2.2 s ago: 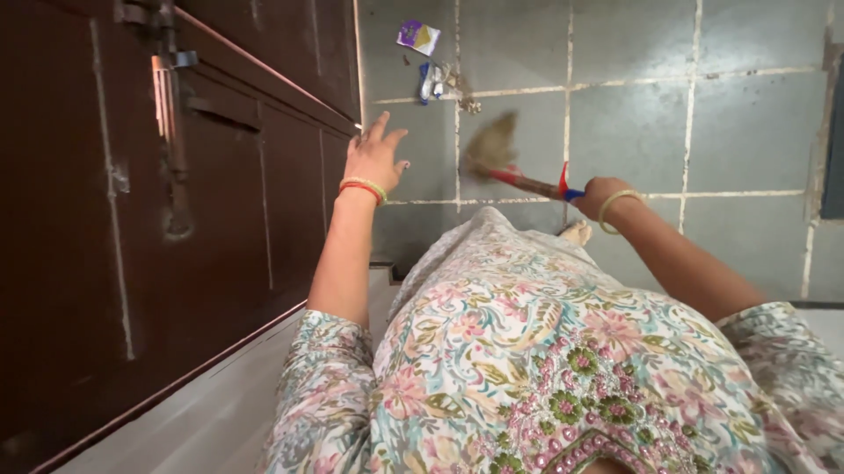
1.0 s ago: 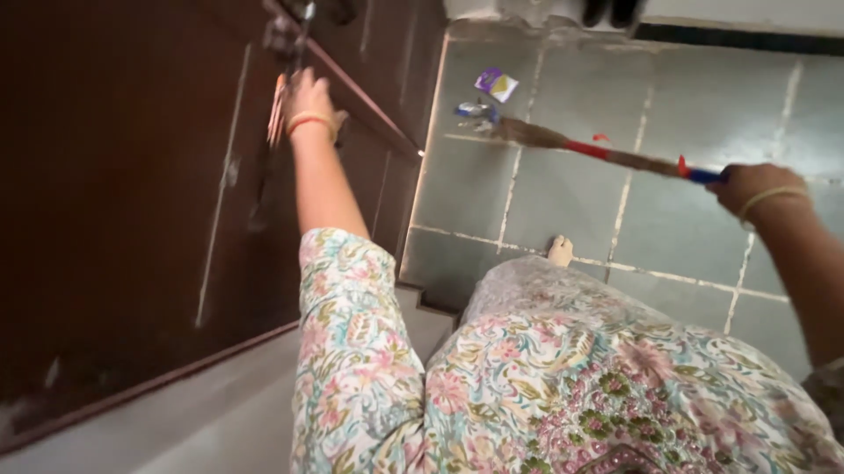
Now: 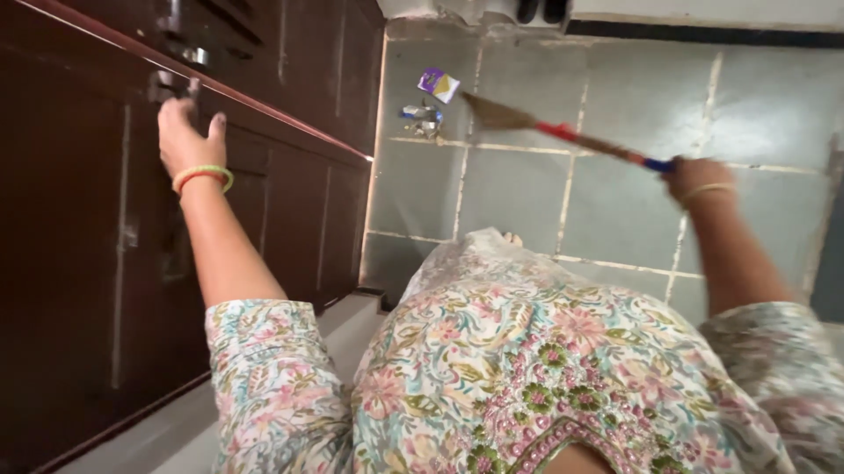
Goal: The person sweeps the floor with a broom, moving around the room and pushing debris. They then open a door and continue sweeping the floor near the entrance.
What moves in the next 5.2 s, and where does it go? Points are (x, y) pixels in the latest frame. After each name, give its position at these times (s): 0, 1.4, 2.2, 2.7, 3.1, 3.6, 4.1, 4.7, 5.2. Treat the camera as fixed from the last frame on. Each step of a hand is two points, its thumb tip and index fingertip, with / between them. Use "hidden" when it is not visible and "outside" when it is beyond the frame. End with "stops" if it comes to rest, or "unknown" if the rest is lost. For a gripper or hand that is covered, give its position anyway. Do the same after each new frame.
grass broom with red and blue handle: (574, 137) (473, 86) (394, 43) (417, 72) (424, 78) (426, 136) (501, 110) (485, 150) (553, 120)
brown door leaf with pull handle: (283, 59) (239, 13) outside (242, 22) (253, 36) (272, 51) (313, 76) (358, 76) (350, 63)
left hand: (221, 123)/(186, 108) (149, 18)/(123, 5) (175, 25)/(149, 12) (175, 18)/(149, 4) (174, 18)/(146, 2) (183, 16)/(159, 5) (229, 27)/(197, 19) (298, 32)/(281, 19) unknown
right hand: (659, 178)/(672, 175) (524, 115)/(540, 113) (444, 65)/(450, 64) (493, 64)/(495, 53) (472, 102)/(478, 93) (515, 151)/(503, 133) (610, 133)/(609, 109) (574, 167)/(566, 156) (672, 155)/(682, 137)

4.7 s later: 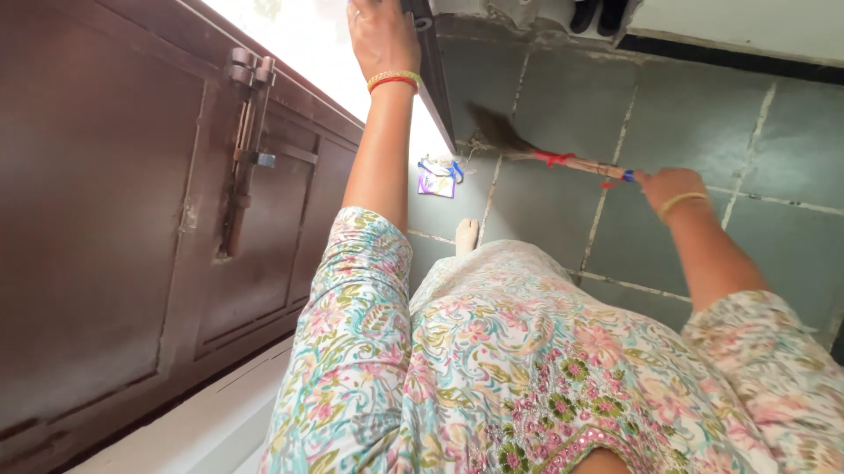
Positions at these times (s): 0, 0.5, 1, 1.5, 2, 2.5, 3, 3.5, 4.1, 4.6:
grass broom with red and blue handle: (554, 158) (638, 136) (557, 153) (579, 64) (524, 71) (496, 71) (523, 124) (579, 135) (576, 64) (626, 118)
brown door leaf with pull handle: (433, 66) (428, 52) (423, 38) (418, 23) outside outside outside (429, 7) (447, 5) (481, 37)
right hand: (650, 186)/(640, 174) (770, 188)/(783, 171) (646, 174)/(652, 167) (678, 103)/(694, 95) (577, 92)/(591, 91) (543, 64)/(549, 67) (612, 112)/(592, 108) (718, 132)/(680, 124) (632, 104)/(632, 104) (746, 125)/(726, 118)

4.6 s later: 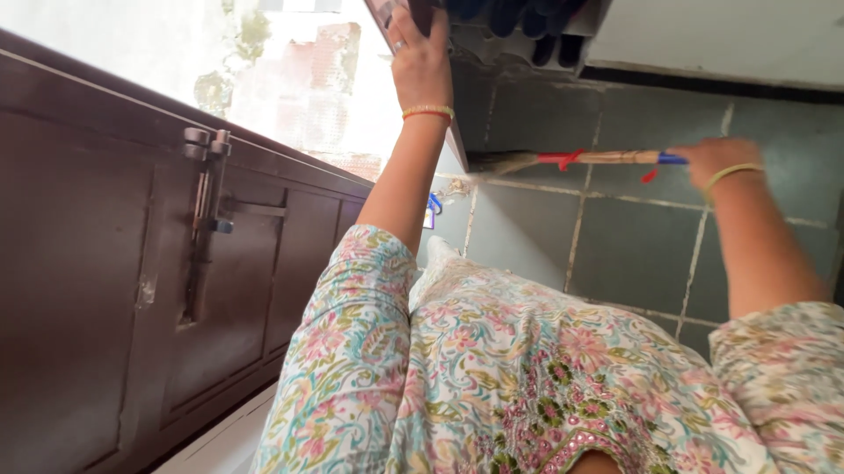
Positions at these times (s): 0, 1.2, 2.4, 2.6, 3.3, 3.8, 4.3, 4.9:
grass broom with red and blue handle: (580, 158) (460, 174) (434, 211) (394, 224) (393, 144) (328, 130) (328, 143) (352, 133)
crumpled blue and silver wrapper: (434, 203) (434, 203) (434, 203) (392, 201) (277, 179) hidden hidden hidden
brown door leaf with pull handle: (442, 86) (446, 50) stops
brown door leaf with sliding bolt: (132, 263) (132, 263) (74, 289) (79, 302) (51, 316) (41, 305) (31, 294) (30, 298)
left hand: (426, 46)/(436, 8) (256, 209)/(236, 189) (256, 215)/(245, 215) (258, 217)/(247, 217) (256, 217)/(242, 218) (253, 216)/(248, 221) (262, 221)/(259, 225) (256, 220)/(254, 224)
right hand: (690, 163)/(672, 156) (535, 204)/(537, 190) (468, 232)/(488, 238) (421, 235)/(430, 239) (419, 187)/(432, 181) (387, 151)/(399, 141) (373, 154)/(382, 150) (380, 167)/(392, 164)

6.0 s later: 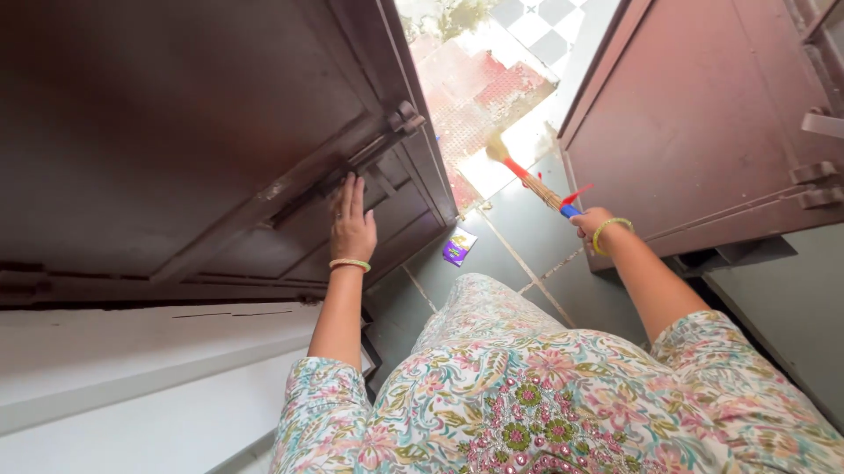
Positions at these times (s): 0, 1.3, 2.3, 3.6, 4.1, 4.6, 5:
grass broom with red and blue handle: (530, 180) (489, 262) (524, 186) (544, 193) (504, 195) (424, 292) (467, 257)
purple and white wrapper: (459, 246) (459, 246) (513, 149) hidden hidden hidden hidden
brown door leaf with sliding bolt: (224, 151) (272, 236) (273, 220) (266, 222) (275, 237) (283, 251) (231, 218)
left hand: (374, 211)/(367, 180) (380, 201)/(354, 167) (386, 201)/(357, 171) (373, 198)/(360, 173) unknown
right hand: (573, 223)/(577, 226) (553, 247)/(560, 244) (584, 190)/(584, 188) (564, 231)/(572, 224) (571, 218)/(584, 212) (474, 278)/(495, 271) (523, 263)/(536, 264)

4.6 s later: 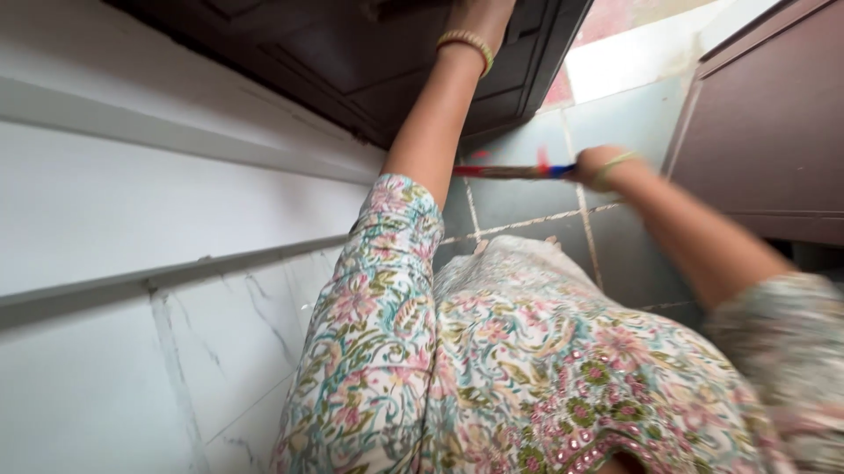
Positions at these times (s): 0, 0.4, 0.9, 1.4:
grass broom with red and blue handle: (501, 171) (556, 153) (619, 107) (658, 116)
brown door leaf with sliding bolt: (376, 59) outside (340, 15) (344, 1)
right hand: (564, 177)/(587, 178) (616, 182)/(627, 189) (677, 154)/(680, 159) (758, 137)/(779, 138)

